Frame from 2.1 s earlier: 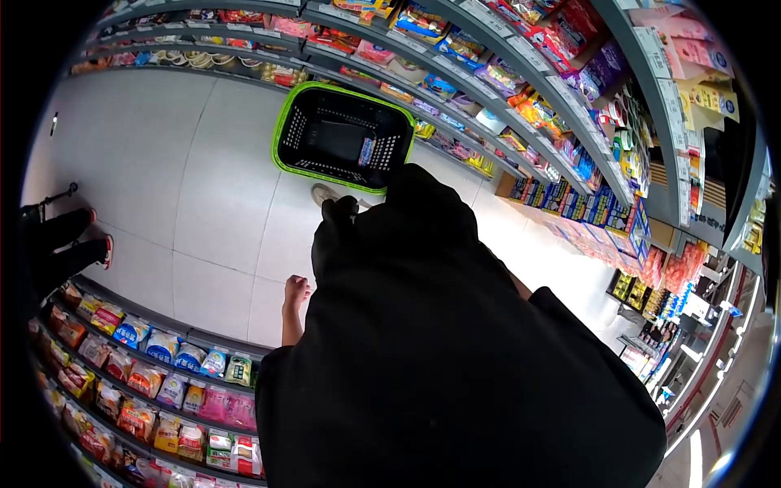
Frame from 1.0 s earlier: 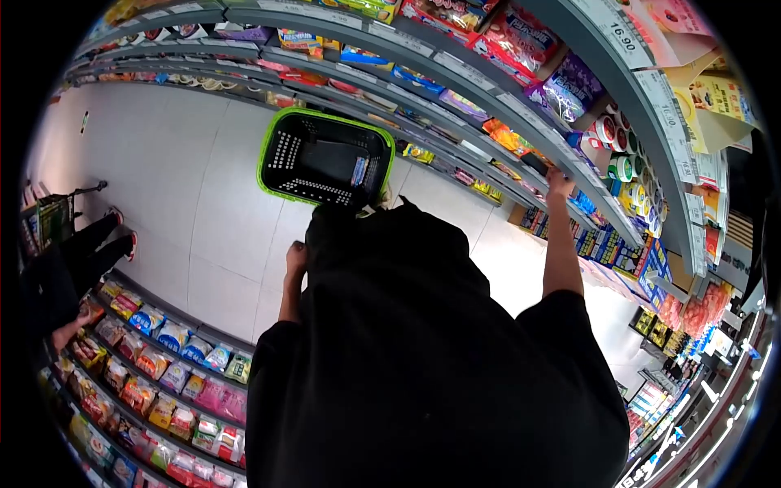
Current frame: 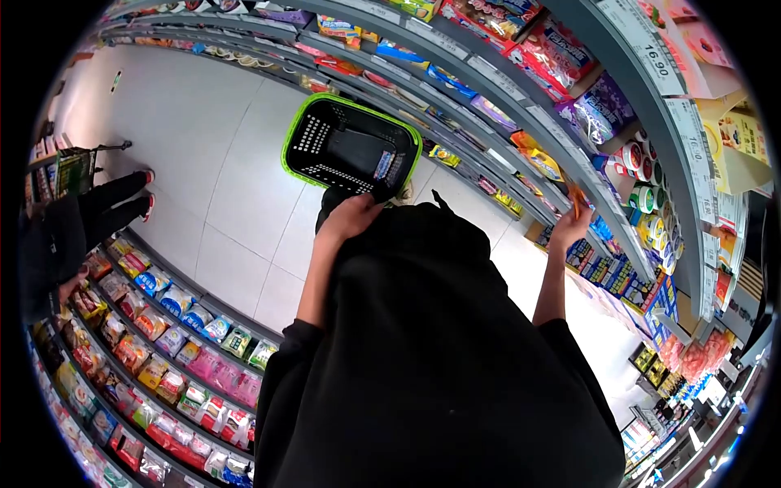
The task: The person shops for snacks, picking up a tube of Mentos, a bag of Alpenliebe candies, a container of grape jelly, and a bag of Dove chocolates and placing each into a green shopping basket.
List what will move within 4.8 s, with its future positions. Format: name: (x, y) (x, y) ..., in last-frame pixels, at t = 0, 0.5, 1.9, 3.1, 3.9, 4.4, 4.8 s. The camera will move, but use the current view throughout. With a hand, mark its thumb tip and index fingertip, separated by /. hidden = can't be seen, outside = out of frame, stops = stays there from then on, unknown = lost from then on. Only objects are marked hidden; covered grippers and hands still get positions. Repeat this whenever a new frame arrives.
orange candy bag: (576, 195) (530, 195) (426, 195) (378, 193) (345, 150) stops
left hand: (380, 208)/(373, 208) (402, 193)/(399, 175) (381, 195)/(387, 192) (307, 216)/(312, 222) (350, 283)/(329, 279) (339, 261)/(319, 262) (321, 246)/(310, 248)
right hand: (578, 203)/(580, 199) (544, 215)/(543, 213) (447, 202)/(443, 203) (348, 213)/(353, 216) (366, 184)/(367, 185) (396, 215)/(395, 217) (411, 230)/(411, 232)

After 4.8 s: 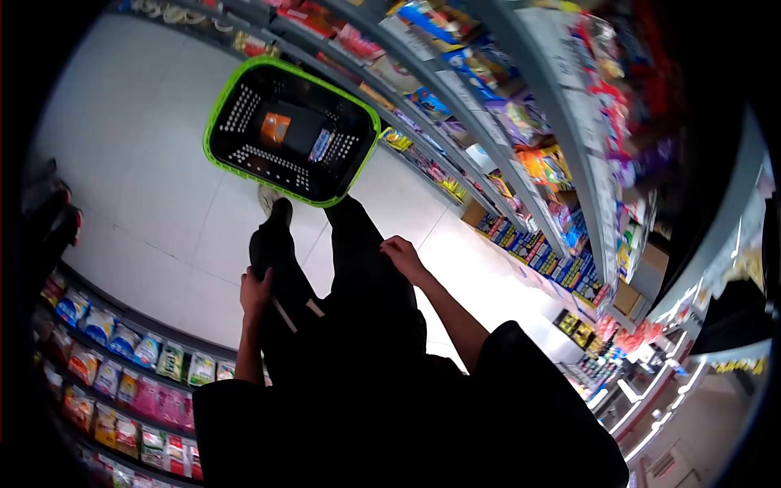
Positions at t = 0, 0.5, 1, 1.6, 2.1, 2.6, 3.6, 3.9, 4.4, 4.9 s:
yellow Alpenliebe candy bag: hidden hidden (539, 173) (551, 213) (550, 272) (542, 267) (483, 200) (444, 180) (354, 171) (331, 155)
left hand: (270, 269)/(254, 270) (273, 255)/(271, 253) (320, 229)/(318, 227) (330, 230)/(331, 228) (547, 300)/(536, 290) (534, 301)/(524, 294) (469, 243)/(480, 248) (411, 214)/(423, 231) (312, 195)/(324, 203) (297, 180)/(309, 184)
right hand: (385, 245)/(383, 246) (442, 240)/(439, 238) (554, 184)/(561, 184) (556, 233)/(556, 231) (578, 284)/(568, 282) (546, 315)/(536, 298) (526, 257)/(511, 241) (485, 231)/(468, 218) (372, 190)/(366, 190) (335, 164)/(330, 166)

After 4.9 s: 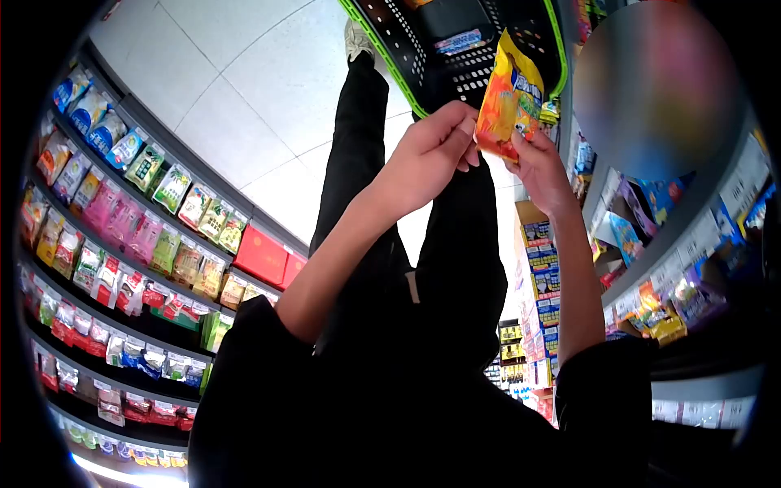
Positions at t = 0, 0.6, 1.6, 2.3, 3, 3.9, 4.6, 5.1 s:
yellow Alpenliebe candy bag: (509, 98) hidden (452, 6) stops
left hand: (469, 121)/(477, 139) (364, 157)/(332, 129) (343, 139)/(323, 130) (277, 189)/(272, 179) (247, 133)/(253, 122) (326, 136)/(313, 123) (391, 199)/(364, 184) (368, 190)/(344, 174)
right hand: (517, 128)/(505, 120) (454, 37)/(449, 39) (508, 211)/(502, 206) outside unknown

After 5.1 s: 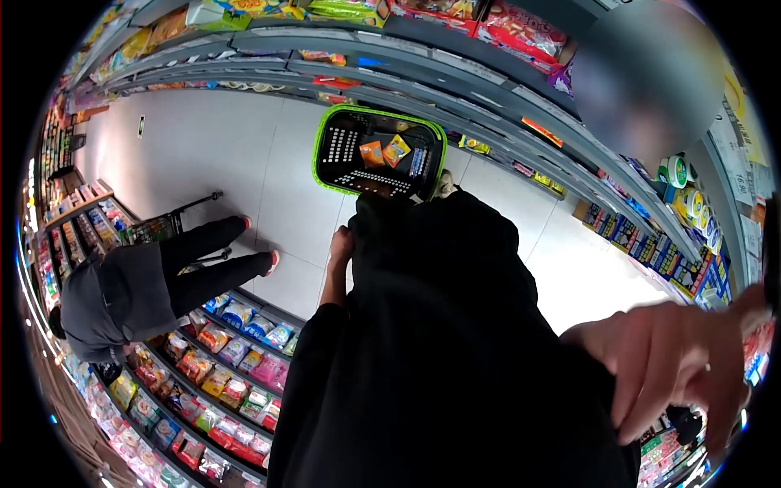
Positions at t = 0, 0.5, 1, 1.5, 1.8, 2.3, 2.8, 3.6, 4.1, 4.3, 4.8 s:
purple Alpenliebe candy bag: (490, 96) (490, 96) (490, 96) (490, 96) (494, 97) (497, 118) (303, 221) (267, 220) (343, 179) (363, 165) (320, 160)
left hand: (351, 229)/(349, 234) (355, 229)/(351, 234) (351, 239)/(352, 242) (353, 233)/(353, 235) (351, 246)/(353, 247) (343, 250)/(345, 250) (301, 226)/(315, 227) (312, 226)/(318, 222) (367, 254)/(350, 254) (373, 249)/(356, 254) (374, 250)/(359, 248)
right hand: (730, 401)/(725, 406) (515, 207)/(516, 209) (513, 221)/(514, 223) (523, 100)/(525, 89) (515, 90)/(530, 82) (538, 114)/(543, 110) (358, 198)/(356, 194) (328, 225)/(335, 225) (389, 193)/(393, 197) (398, 178)/(400, 180) (400, 190)/(401, 190)

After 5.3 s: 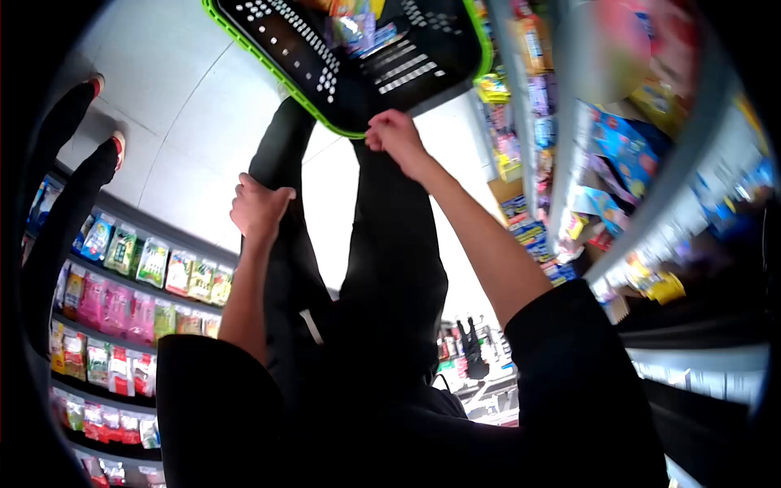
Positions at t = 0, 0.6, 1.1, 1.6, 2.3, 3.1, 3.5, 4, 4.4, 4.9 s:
blue Alpenliebe candy bag: (711, 233) (711, 233) (711, 233) (711, 233) (711, 233) (711, 233) (707, 230) (696, 396) outside outside
left hand: (286, 196)/(254, 188) (191, 254)/(196, 252) (189, 251)/(193, 245) (206, 261)/(215, 249) (199, 247)/(206, 236) (211, 227)/(215, 216) (232, 252)/(233, 243) (187, 261)/(181, 252) unknown
right hand: (375, 123)/(372, 125) (442, 322)/(441, 315) (464, 284)/(457, 279) (514, 254)/(503, 248) (519, 253)/(510, 247) (706, 217)/(716, 217) (713, 235)/(721, 224) (681, 382)/(686, 389) outside unknown

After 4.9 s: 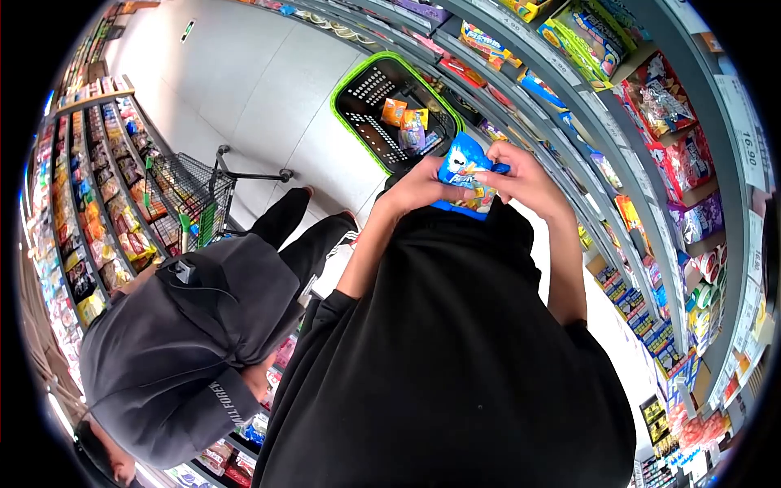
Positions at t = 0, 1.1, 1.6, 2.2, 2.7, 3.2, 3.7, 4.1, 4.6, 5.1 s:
blue Alpenliebe candy bag: (467, 177) (434, 165) (372, 136) (356, 136) (386, 105) (393, 126) stops
left hand: (471, 196)/(476, 177) (440, 189)/(450, 165) (381, 165)/(395, 146) (366, 162)/(377, 144) (362, 195)/(354, 189) (373, 207)/(353, 206) (368, 188)/(350, 186) (353, 183)/(343, 185) (320, 192)/(321, 190) (319, 186)/(321, 185)
right hand: (481, 174)/(491, 169) (462, 137)/(461, 129) (396, 133)/(400, 108) (372, 129)/(380, 124) (395, 111)/(399, 108) (399, 129)/(401, 127) (427, 147)/(427, 148) (433, 155)/(432, 156) (436, 190)/(438, 192) (446, 192)/(447, 194)

